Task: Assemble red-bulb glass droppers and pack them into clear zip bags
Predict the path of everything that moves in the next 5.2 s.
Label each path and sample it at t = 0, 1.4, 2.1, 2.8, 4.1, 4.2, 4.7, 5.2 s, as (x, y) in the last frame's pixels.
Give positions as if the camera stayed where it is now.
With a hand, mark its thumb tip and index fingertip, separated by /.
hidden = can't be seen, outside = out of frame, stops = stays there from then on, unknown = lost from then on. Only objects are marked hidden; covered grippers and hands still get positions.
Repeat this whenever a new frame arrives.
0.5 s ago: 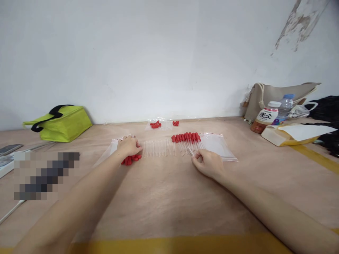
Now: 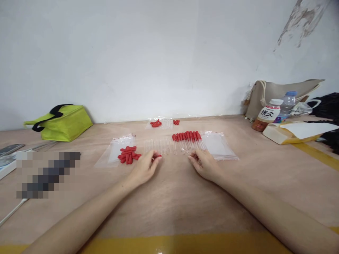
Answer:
red rubber bulb: (158, 157) (167, 173) (166, 171) (170, 139) stops
clear glass dropper tube: (186, 152) (177, 171) (174, 171) hidden (172, 149) stops
red rubber bulb: hidden hidden hidden hidden hidden (140, 155) (157, 156) (165, 164)
clear glass dropper tube: hidden hidden hidden hidden (187, 148) (188, 149) (184, 154) (178, 164)
left hand: (159, 157)/(160, 157) (170, 175)/(172, 176) (170, 173)/(172, 173) (164, 169)/(165, 168) (142, 154)/(139, 155) (142, 153)/(140, 155) (153, 158)/(157, 156) (168, 167)/(165, 165)
right hand: (191, 158)/(192, 159) (184, 169)/(183, 172) (179, 172)/(181, 175) (171, 143)/(174, 145) (193, 152)/(190, 148) (195, 154)/(191, 149) (193, 158)/(188, 156) (187, 166)/(185, 167)

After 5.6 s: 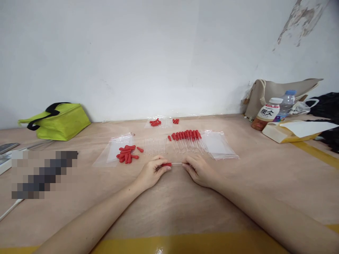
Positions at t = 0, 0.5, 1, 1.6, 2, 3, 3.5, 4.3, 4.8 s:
red rubber bulb: (167, 164) (169, 167) (166, 169) (179, 137) (180, 136) hidden hidden hidden hidden
clear glass dropper tube: (177, 164) (177, 167) (175, 169) (184, 144) hidden hidden hidden hidden hidden
red rubber bulb: hidden hidden hidden hidden hidden hidden hidden (154, 147) (168, 164)
pile of red rubber bulbs: (127, 154) (127, 154) (127, 154) (127, 154) (127, 154) (139, 147) (148, 147) (149, 147) (145, 150)
clear zip bag: (117, 150) (117, 150) (117, 150) (117, 150) (117, 150) (124, 144) (129, 145) stops
left hand: (170, 167)/(172, 165) (170, 168)/(174, 170) (172, 171)/(172, 173) (166, 165)/(167, 158) (167, 166)/(167, 164) (146, 145)/(146, 143) (155, 145)/(153, 141) (158, 152)/(153, 151) (164, 166)/(165, 164)
right hand: (185, 165)/(184, 168) (185, 165)/(181, 167) (182, 168)/(180, 170) (186, 143)/(186, 147) (178, 139)/(180, 138) (166, 146)/(170, 148) (173, 145)/(175, 147) (199, 150)/(194, 145) (196, 152)/(193, 152)

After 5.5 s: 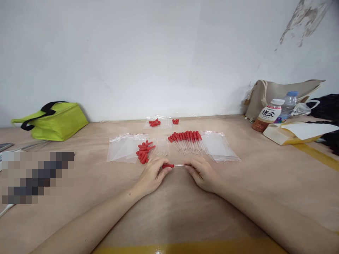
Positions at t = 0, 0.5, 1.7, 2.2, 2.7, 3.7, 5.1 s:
red rubber bulb: (169, 166) (171, 168) (174, 159) (189, 135) hidden hidden hidden
red rubber bulb: hidden hidden hidden hidden hidden (154, 144) (173, 170)
left hand: (171, 167)/(171, 167) (172, 169)/(175, 170) (170, 167)/(173, 155) (171, 169)/(173, 167) (160, 152)/(159, 151) (153, 145)/(153, 146) (176, 171)/(178, 174)
right hand: (188, 167)/(183, 167) (186, 168)/(180, 168) (186, 163)/(186, 166) (187, 138)/(188, 136) (177, 142)/(179, 145) (170, 141)/(173, 145) (187, 169)/(182, 169)

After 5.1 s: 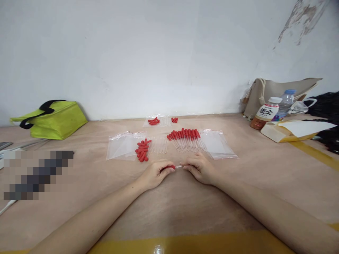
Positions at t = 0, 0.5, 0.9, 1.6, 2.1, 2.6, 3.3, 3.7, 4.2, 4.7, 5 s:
red rubber bulb: (171, 167) (169, 167) (169, 169) (174, 147) (180, 131) hidden hidden hidden hidden hidden hidden
clear glass dropper tube: (180, 167) (178, 166) (177, 169) (183, 152) (182, 138) hidden hidden hidden hidden hidden hidden
red rubber bulb: hidden hidden hidden hidden hidden hidden (136, 149) (153, 148) (168, 162) (170, 161) (172, 164)
clear glass dropper tube: hidden hidden hidden hidden hidden hidden hidden (181, 145) (184, 158) (180, 162) (180, 164)
left hand: (174, 168)/(176, 171) (175, 169)/(174, 173) (175, 171)/(176, 173) (165, 161)/(165, 148) (166, 165)/(162, 168) (167, 165)/(160, 169) (143, 147)/(139, 151) (150, 147)/(147, 150) (171, 166)/(172, 160) (172, 163)/(172, 163) (173, 165)/(177, 165)
right hand: (186, 166)/(180, 166) (185, 166)/(181, 168) (182, 168)/(181, 173) (189, 155)/(189, 157) (182, 136)/(182, 136) (175, 139)/(177, 140) (168, 143)/(169, 144) (186, 148)/(182, 145) (192, 159)/(187, 159) (188, 163)/(183, 163) (187, 165)/(181, 164)

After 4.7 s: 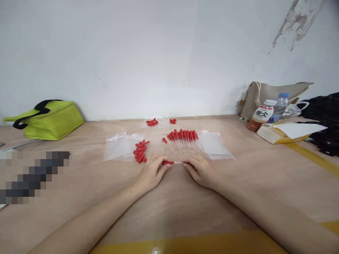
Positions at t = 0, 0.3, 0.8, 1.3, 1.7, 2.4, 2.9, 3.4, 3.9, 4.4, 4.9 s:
red rubber bulb: (168, 162) (170, 165) (168, 168) (168, 170) (171, 159) (168, 138) hidden hidden hidden hidden hidden
red rubber bulb: hidden hidden hidden hidden hidden hidden hidden (133, 146) (138, 145) (166, 168) (170, 165)
clear glass dropper tube: hidden hidden hidden hidden hidden hidden hidden hidden (193, 151) (187, 156) (180, 166)
left hand: (170, 165)/(170, 164) (171, 166)/(175, 167) (173, 170)/(175, 171) (174, 171)/(175, 172) (169, 165)/(170, 154) (169, 168)/(170, 168) (152, 150)/(149, 152) (142, 147)/(138, 150) (145, 145)/(142, 149) (169, 170)/(171, 167) (171, 167)/(173, 167)
right hand: (186, 165)/(181, 164) (185, 166)/(179, 165) (186, 168)/(179, 168) (182, 171)/(177, 172) (185, 162)/(183, 164) (169, 142)/(171, 142) (162, 145)/(166, 145) (164, 142)/(165, 143) (200, 154)/(196, 154) (193, 159)/(188, 157) (187, 168)/(182, 167)

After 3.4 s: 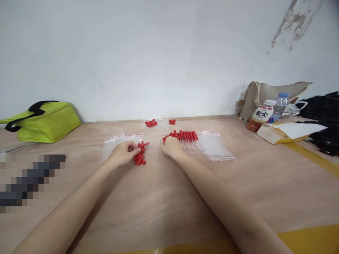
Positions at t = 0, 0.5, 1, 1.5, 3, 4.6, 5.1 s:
red rubber bulb: (131, 148) (137, 147) (166, 170) (170, 168) (169, 169) hidden hidden
clear glass dropper tube: hidden (194, 152) (188, 158) (181, 168) (179, 170) hidden hidden
red rubber bulb: hidden hidden hidden hidden hidden (140, 145) (167, 167)
left hand: (141, 149)/(137, 151) (144, 147)/(141, 151) (169, 173)/(171, 169) (171, 169)/(173, 169) (171, 170)/(175, 163) (144, 145)/(142, 146) (164, 168)/(166, 166)
right hand: (163, 144)/(165, 145) (200, 156)/(197, 155) (194, 161)/(188, 159) (188, 170)/(182, 170) (186, 172)/(185, 175) unknown

